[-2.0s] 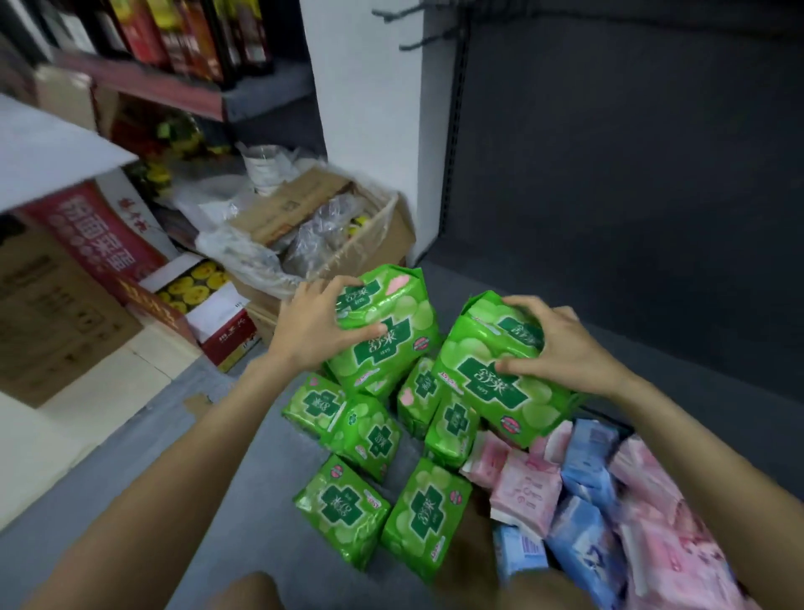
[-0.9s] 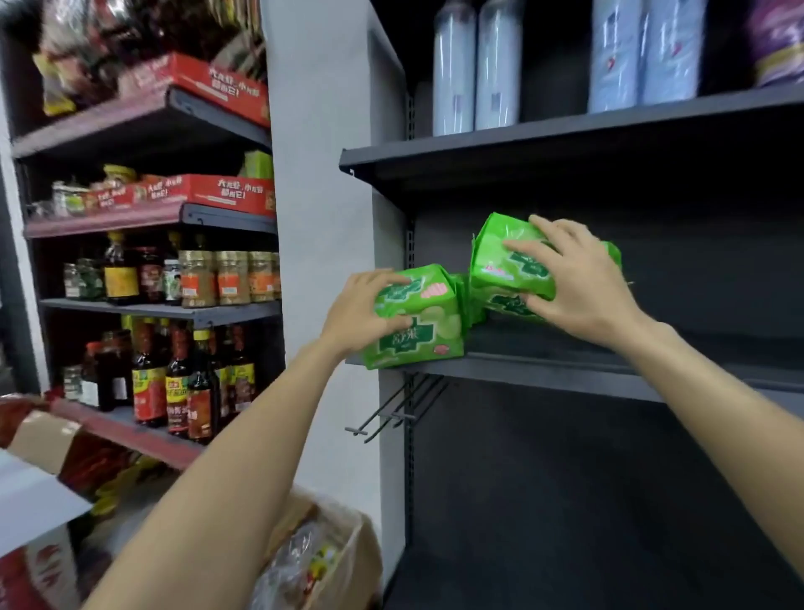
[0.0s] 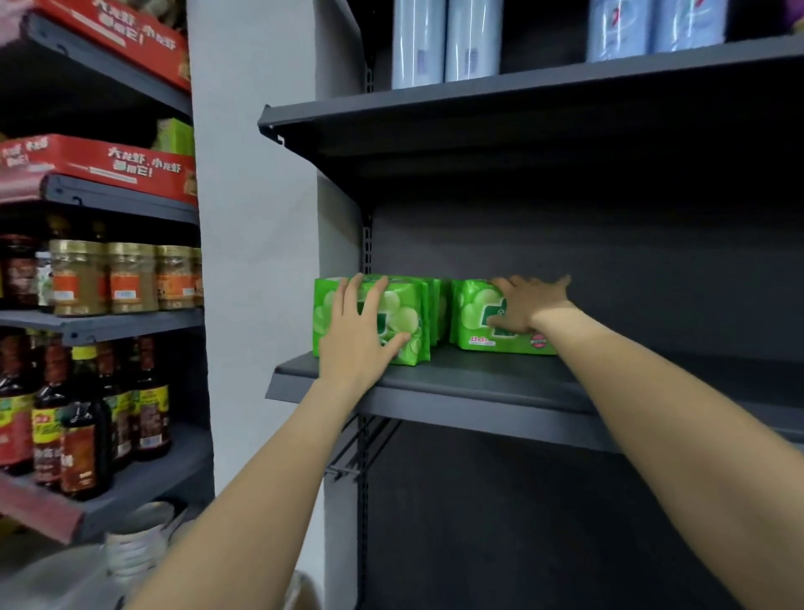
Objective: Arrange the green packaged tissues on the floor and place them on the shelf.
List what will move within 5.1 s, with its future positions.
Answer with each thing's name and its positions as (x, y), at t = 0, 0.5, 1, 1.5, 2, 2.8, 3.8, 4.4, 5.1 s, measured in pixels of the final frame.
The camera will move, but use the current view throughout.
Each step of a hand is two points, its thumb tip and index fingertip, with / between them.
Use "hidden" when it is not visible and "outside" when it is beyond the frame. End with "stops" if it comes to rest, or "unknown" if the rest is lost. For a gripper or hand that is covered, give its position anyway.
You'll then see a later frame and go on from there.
green tissue pack: (505, 316) (502, 317) (530, 317) hidden hidden hidden hidden hidden hidden
green tissue pack: outside outside outside outside outside outside (544, 340) (518, 326) hidden
green tissue pack: outside outside outside outside outside outside (734, 522) (624, 346) (517, 333)
left hand: (407, 330)/(383, 274) (406, 328)/(378, 272) (395, 367)/(398, 365) outside outside outside (464, 357)/(409, 270) (513, 308)/(492, 294) (509, 341)/(507, 308)
right hand: (485, 317)/(493, 276) (478, 319)/(490, 272) (503, 358)/(486, 339) outside outside outside (736, 469)/(769, 355) (625, 334)/(652, 286) (516, 321)/(567, 271)

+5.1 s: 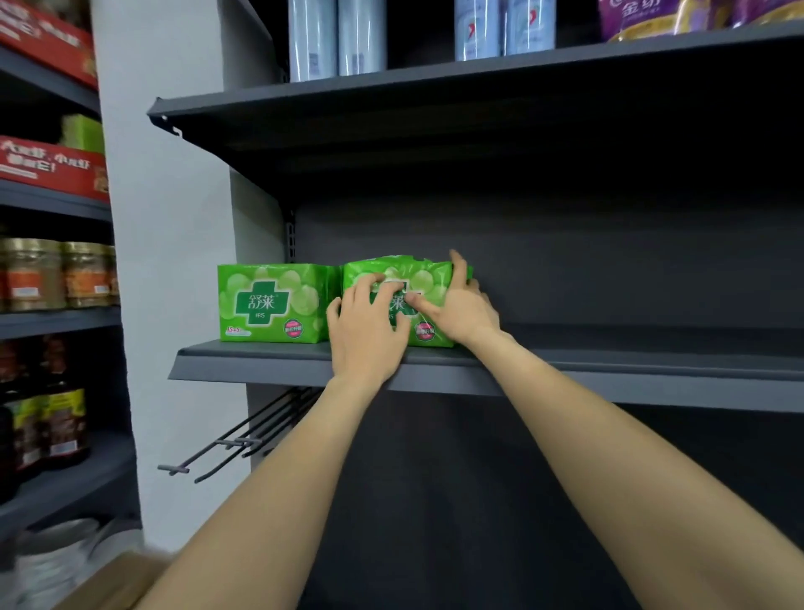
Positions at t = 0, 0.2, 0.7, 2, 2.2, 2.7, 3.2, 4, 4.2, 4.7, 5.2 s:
green tissue pack: hidden hidden hidden hidden hidden outside hidden outside outside (479, 470) (522, 246)
green tissue pack: hidden hidden hidden hidden hidden outside outside outside outside outside (644, 288)
left hand: (399, 312)/(397, 283) (393, 306)/(395, 282) outside/(305, 590) unknown
right hand: (406, 294)/(452, 250) (419, 302)/(458, 251) outside/(372, 605) unknown

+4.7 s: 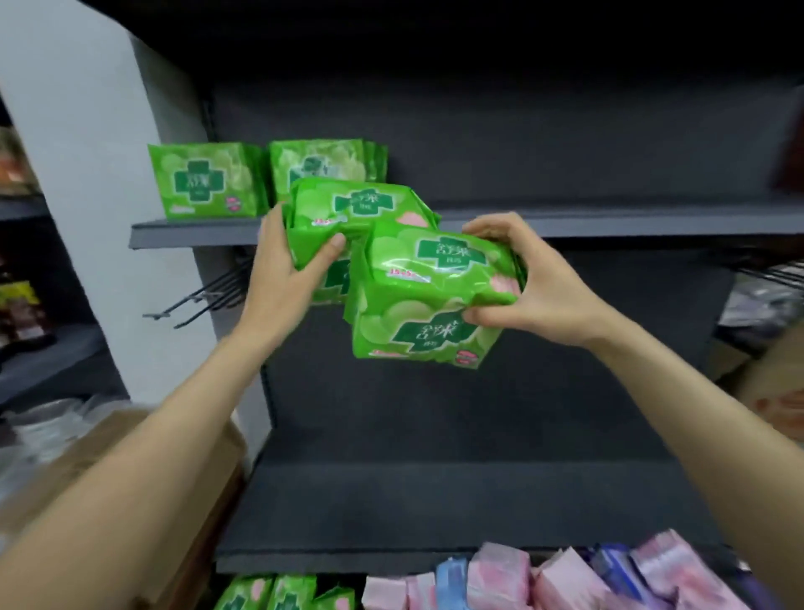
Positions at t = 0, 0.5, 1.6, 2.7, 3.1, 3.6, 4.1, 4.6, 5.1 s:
green tissue pack: (352, 220) (413, 120) hidden hidden hidden hidden hidden hidden hidden
green tissue pack: (430, 296) (484, 142) (435, 158) stops
green tissue pack: (245, 595) (245, 595) (245, 595) (245, 595) (245, 595) (245, 595) (245, 595) (245, 601) outside
green tissue pack: (293, 594) (293, 594) (293, 594) (293, 594) (293, 594) (293, 594) (293, 594) (290, 603) outside
left hand: (341, 235)/(302, 202) (409, 115)/(386, 110) (417, 176)/(413, 138) (423, 176)/(418, 167) (420, 180)/(415, 182) (363, 294)/(367, 270) (249, 500)/(254, 496) outside/(207, 587) outside
right hand: (465, 320)/(464, 235) (500, 148)/(498, 86) (458, 170)/(455, 166) (445, 178)/(433, 166) (454, 184)/(454, 179) (423, 260)/(426, 215) (321, 515)/(317, 516) outside/(281, 579) outside/(266, 602)

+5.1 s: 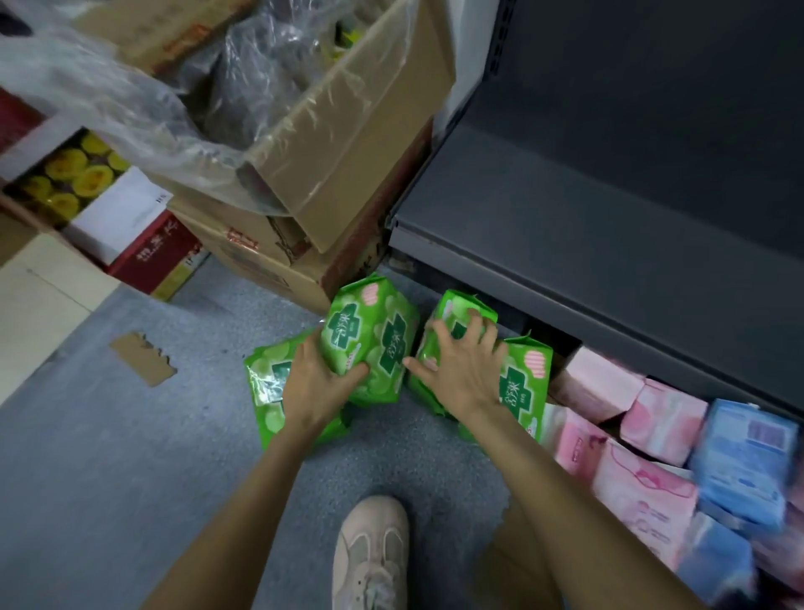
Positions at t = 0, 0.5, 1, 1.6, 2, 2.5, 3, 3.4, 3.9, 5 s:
green tissue pack: (369, 337) (379, 332) (388, 337) hidden hidden hidden hidden hidden hidden hidden
green tissue pack: (452, 342) (447, 344) (556, 381) hidden hidden hidden hidden hidden hidden hidden
left hand: (371, 363)/(324, 331) (396, 366)/(350, 308) (408, 375)/(322, 273) unknown
right hand: (404, 356)/(434, 324) (412, 333)/(455, 309) (588, 372)/(672, 295) unknown

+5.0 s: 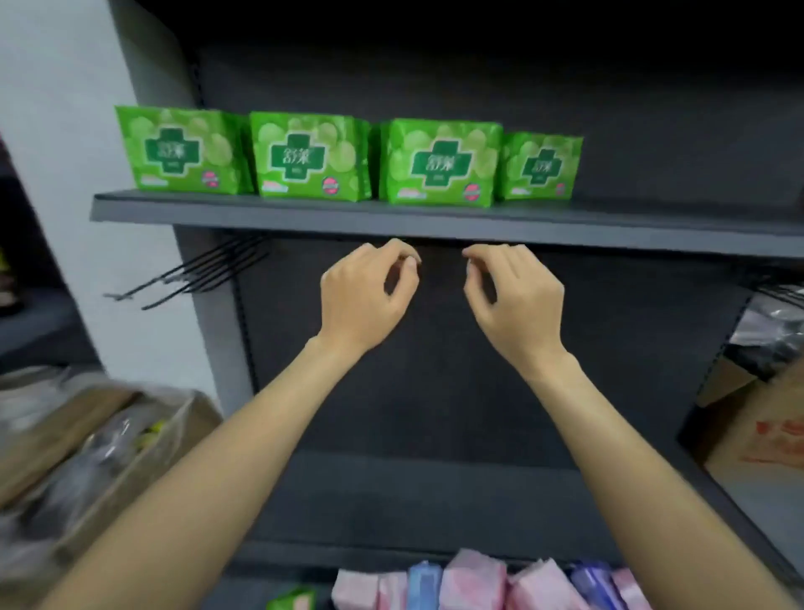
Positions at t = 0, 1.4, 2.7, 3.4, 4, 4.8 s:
green tissue pack: hidden outside (169, 543) (581, 173) (574, 158) hidden
green tissue pack: (291, 601) outside (273, 595) (625, 293) (658, 185) (563, 172)
left hand: (410, 255)/(415, 259) outside (174, 568)/(141, 511) (511, 240)/(530, 160) (540, 181)/(549, 112) (544, 191)/(533, 133)
right hand: (481, 253)/(473, 249) outside outside/(289, 553) (606, 340)/(635, 225) (650, 191)/(684, 133) (564, 190)/(604, 133)

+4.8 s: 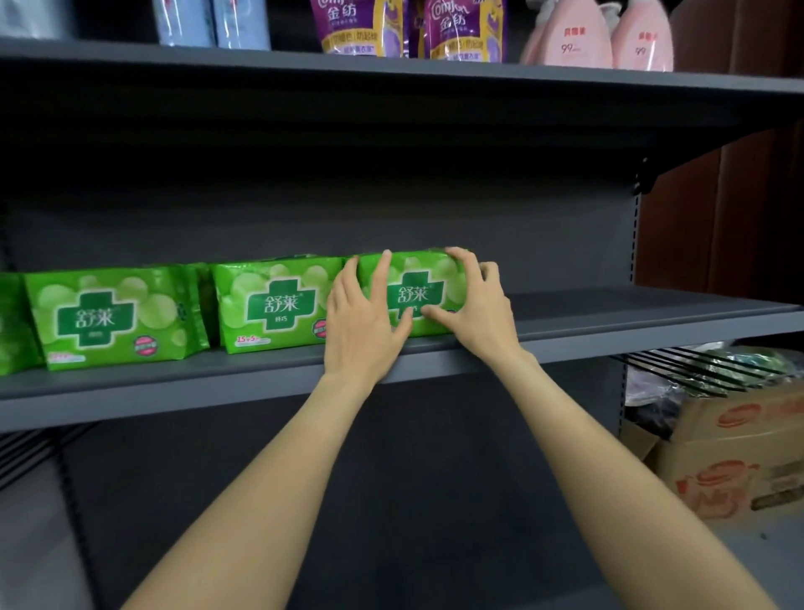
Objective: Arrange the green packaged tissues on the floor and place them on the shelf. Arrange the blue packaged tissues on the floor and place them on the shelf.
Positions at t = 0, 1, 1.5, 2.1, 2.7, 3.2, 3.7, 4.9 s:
left hand: (403, 309)/(379, 256) (399, 469)/(402, 473) outside outside outside outside outside outside
right hand: (424, 305)/(447, 249) (461, 478)/(457, 470) outside outside outside outside outside outside

